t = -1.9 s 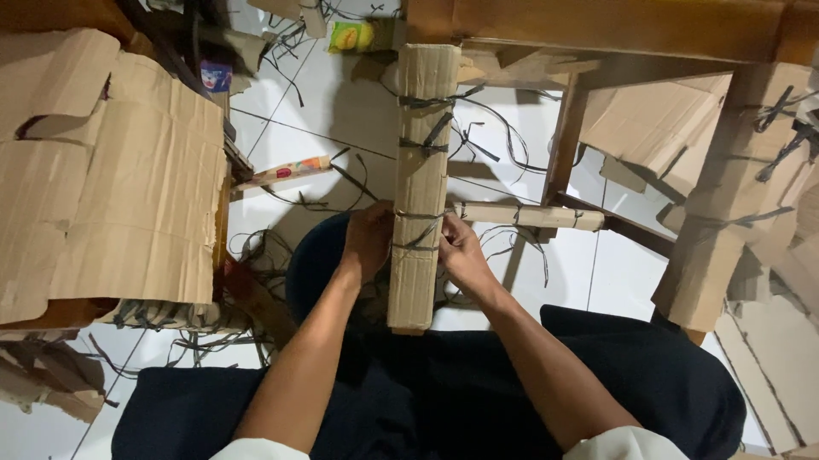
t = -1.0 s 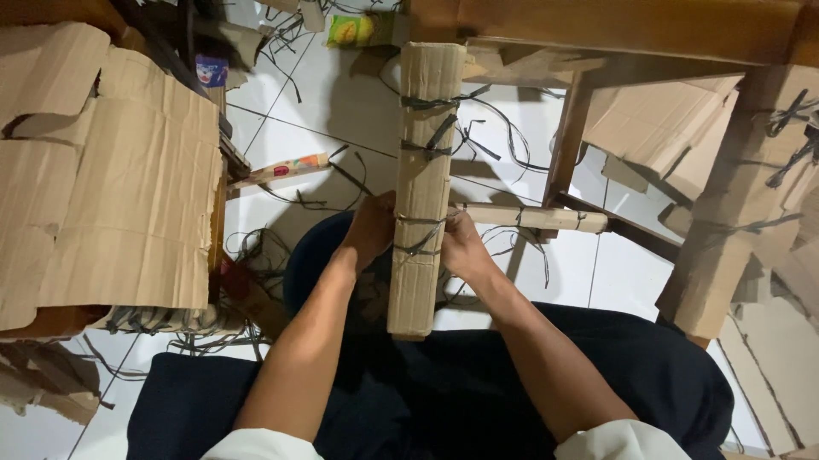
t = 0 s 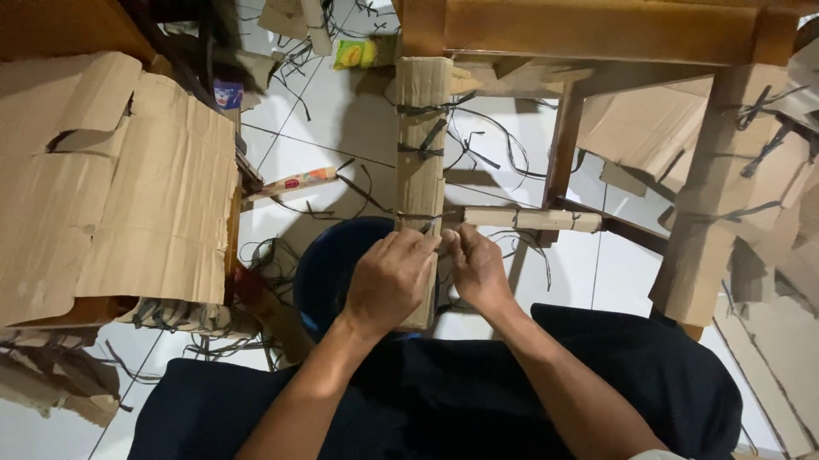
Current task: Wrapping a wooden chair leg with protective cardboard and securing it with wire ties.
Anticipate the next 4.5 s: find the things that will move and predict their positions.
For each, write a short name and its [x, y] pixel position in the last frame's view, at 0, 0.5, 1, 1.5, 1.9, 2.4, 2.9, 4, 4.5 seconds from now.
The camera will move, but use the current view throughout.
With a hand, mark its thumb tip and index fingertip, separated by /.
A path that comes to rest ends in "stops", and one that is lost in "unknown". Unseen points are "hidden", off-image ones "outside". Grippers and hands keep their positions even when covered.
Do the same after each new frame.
left hand: [430, 252]/[440, 242] [447, 252]/[443, 249] [444, 241]/[442, 241] [441, 239]/[445, 235] [439, 248]/[447, 240] [435, 231]/[435, 252] [426, 224]/[431, 247] stops
right hand: [446, 233]/[448, 253] [453, 235]/[445, 251] [465, 232]/[460, 250] [449, 247]/[446, 254] [442, 246]/[439, 251] [450, 240]/[437, 222] [447, 242]/[451, 215] [450, 229]/[448, 235] [460, 247]/[451, 211]

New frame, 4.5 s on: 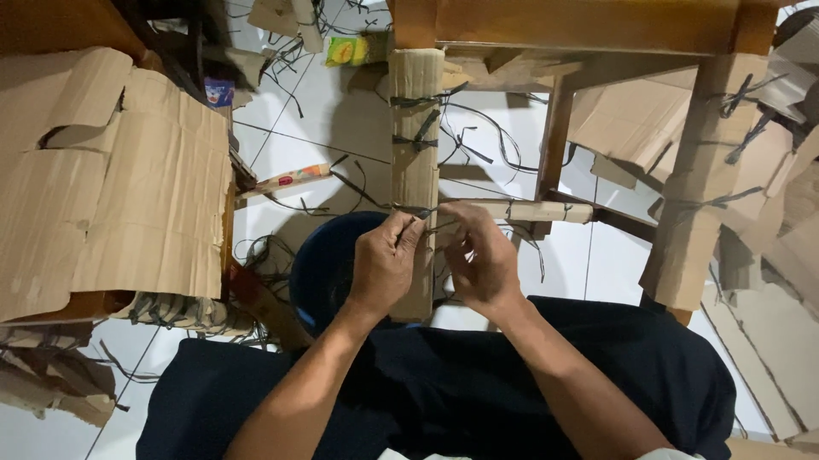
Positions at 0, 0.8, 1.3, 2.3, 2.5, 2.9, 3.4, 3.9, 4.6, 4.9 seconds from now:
black tie strip: [433, 227] [427, 235] [426, 240] [417, 232] [417, 229] [412, 225] [420, 231] [421, 234] [428, 231] [440, 232]
left hand: [417, 220]/[423, 235] [421, 218]/[423, 239] [420, 218]/[424, 228] [405, 218]/[405, 210] [405, 226]/[403, 212] [402, 236]/[397, 217] [425, 252]/[416, 238] [421, 240]/[413, 248] [426, 237]/[423, 250] [448, 241]/[442, 245]
right hand: [454, 239]/[443, 202] [432, 236]/[433, 235] [443, 246]/[436, 244] [428, 241]/[424, 230] [427, 240]/[424, 230] [427, 242]/[424, 243] [430, 238]/[424, 242] [429, 233]/[436, 234] [446, 232]/[449, 245] [448, 239]/[449, 246]

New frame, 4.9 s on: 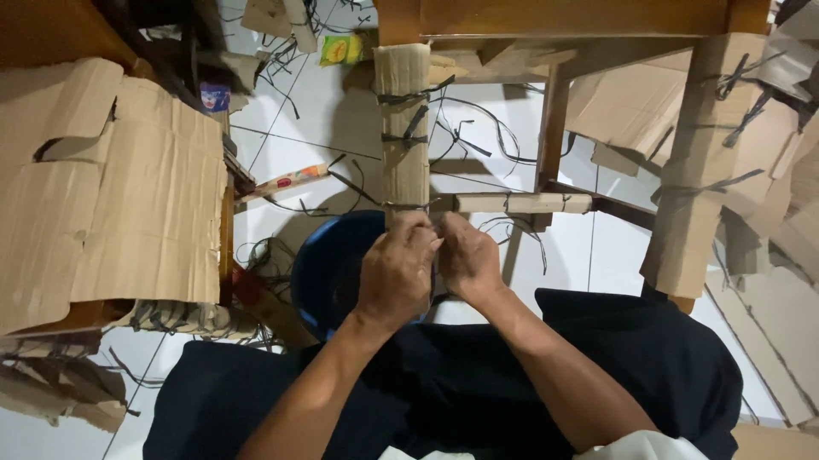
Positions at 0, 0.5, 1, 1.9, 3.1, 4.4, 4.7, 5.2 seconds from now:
left hand: [442, 240]/[436, 244] [434, 225]/[431, 238] [452, 250]/[436, 248] [438, 231]/[441, 231] [436, 227]/[437, 227] [426, 215]/[426, 209] [422, 232]/[413, 201] [422, 231]/[424, 201]
right hand: [444, 237]/[445, 244] [444, 235]/[442, 241] [451, 242]/[441, 247] [449, 247]/[442, 246] [438, 222]/[429, 207] [436, 236]/[430, 223] stops

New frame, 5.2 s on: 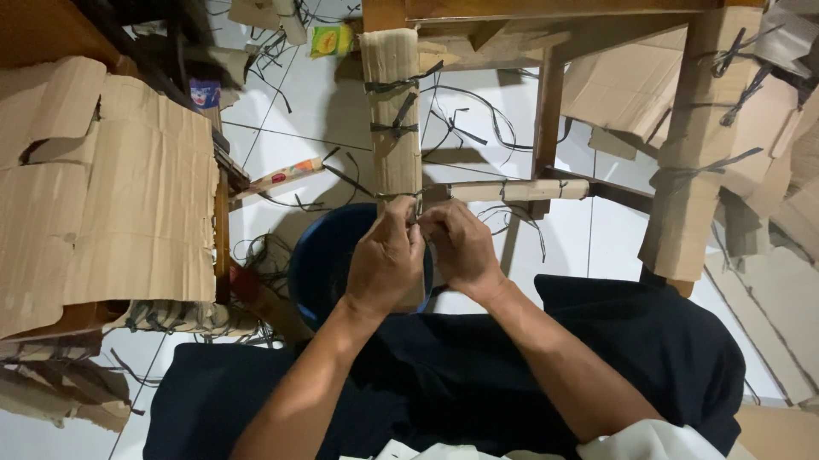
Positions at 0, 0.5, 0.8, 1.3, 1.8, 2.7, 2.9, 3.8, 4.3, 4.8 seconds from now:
black tie strip: [417, 216] [417, 218] [415, 219] [416, 220] [413, 220] [413, 223] [401, 222] [393, 225] stops
left hand: [415, 226]/[415, 195] [409, 227]/[408, 224] [409, 224]/[403, 229] [417, 227]/[410, 227] [411, 225]/[404, 237] [400, 230]/[396, 230] [393, 243]/[375, 222] [399, 321]/[393, 333] [350, 306]/[345, 307] [322, 283]/[321, 278]
right hand: [430, 219]/[421, 222] [426, 220]/[420, 229] [422, 221]/[418, 227] [420, 219]/[417, 227] [419, 222]/[418, 230] [434, 218]/[427, 220] [440, 218]/[430, 218] [402, 269]/[404, 246] [403, 268]/[404, 243] [399, 274]/[404, 248]

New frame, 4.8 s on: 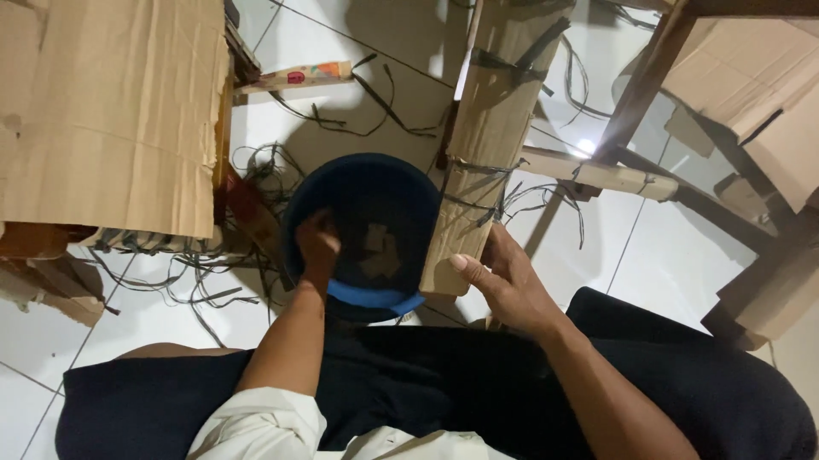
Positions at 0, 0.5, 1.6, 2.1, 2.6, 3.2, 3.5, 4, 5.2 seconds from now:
short black tie strip: [330, 230] [336, 181] hidden hidden hidden hidden hidden hidden hidden
black tie strip: hidden hidden hidden hidden [271, 279] [331, 197] [351, 131] [327, 181] [349, 201]
left hand: [332, 224]/[330, 217] [323, 182]/[322, 166] [283, 270]/[271, 276] [241, 278]/[259, 284] [289, 282]/[281, 281] [360, 216]/[334, 179] [350, 170]/[346, 109] [223, 201]/[295, 133] [319, 152]/[323, 126]
right hand: [453, 258]/[457, 222] [455, 259]/[453, 221] [451, 251]/[453, 230] [456, 247]/[455, 221] [461, 251]/[457, 216] [453, 250]/[453, 219] [448, 262]/[450, 226] [480, 266]/[513, 284] [684, 155]/[618, 215]

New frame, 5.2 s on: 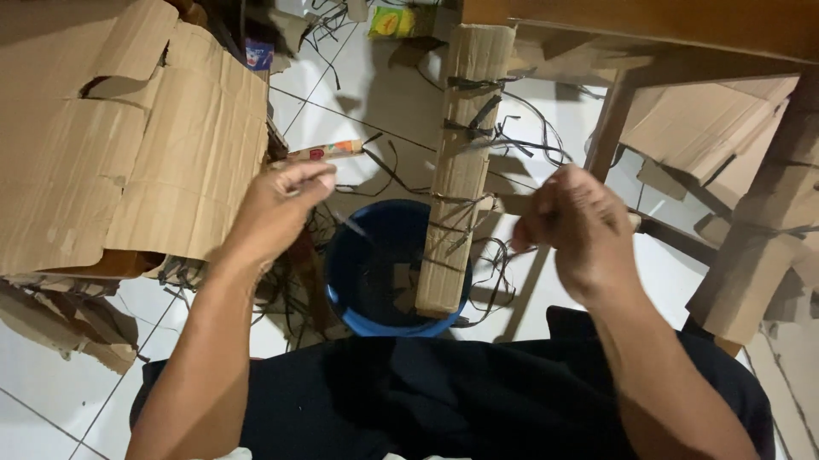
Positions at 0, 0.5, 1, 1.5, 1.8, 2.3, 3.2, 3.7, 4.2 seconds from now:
black tie strip: [352, 225] [418, 201] [478, 168] [462, 255] [463, 263] [470, 269] [448, 278] [454, 271] [444, 263]
left hand: [330, 187]/[332, 170] [403, 183]/[412, 185] [426, 174]/[430, 173] [419, 250]/[435, 258] [419, 249]/[426, 257] [394, 258]/[403, 257] [443, 282]/[463, 279] [454, 262]/[439, 287] [447, 257]/[436, 278]
right hand: [573, 170]/[544, 218] [547, 166]/[529, 181] [480, 172]/[477, 192] [460, 260]/[464, 270] [442, 272]/[441, 279] [485, 275]/[483, 292] [453, 276]/[457, 282] [468, 272]/[464, 271] [457, 282]/[452, 255]

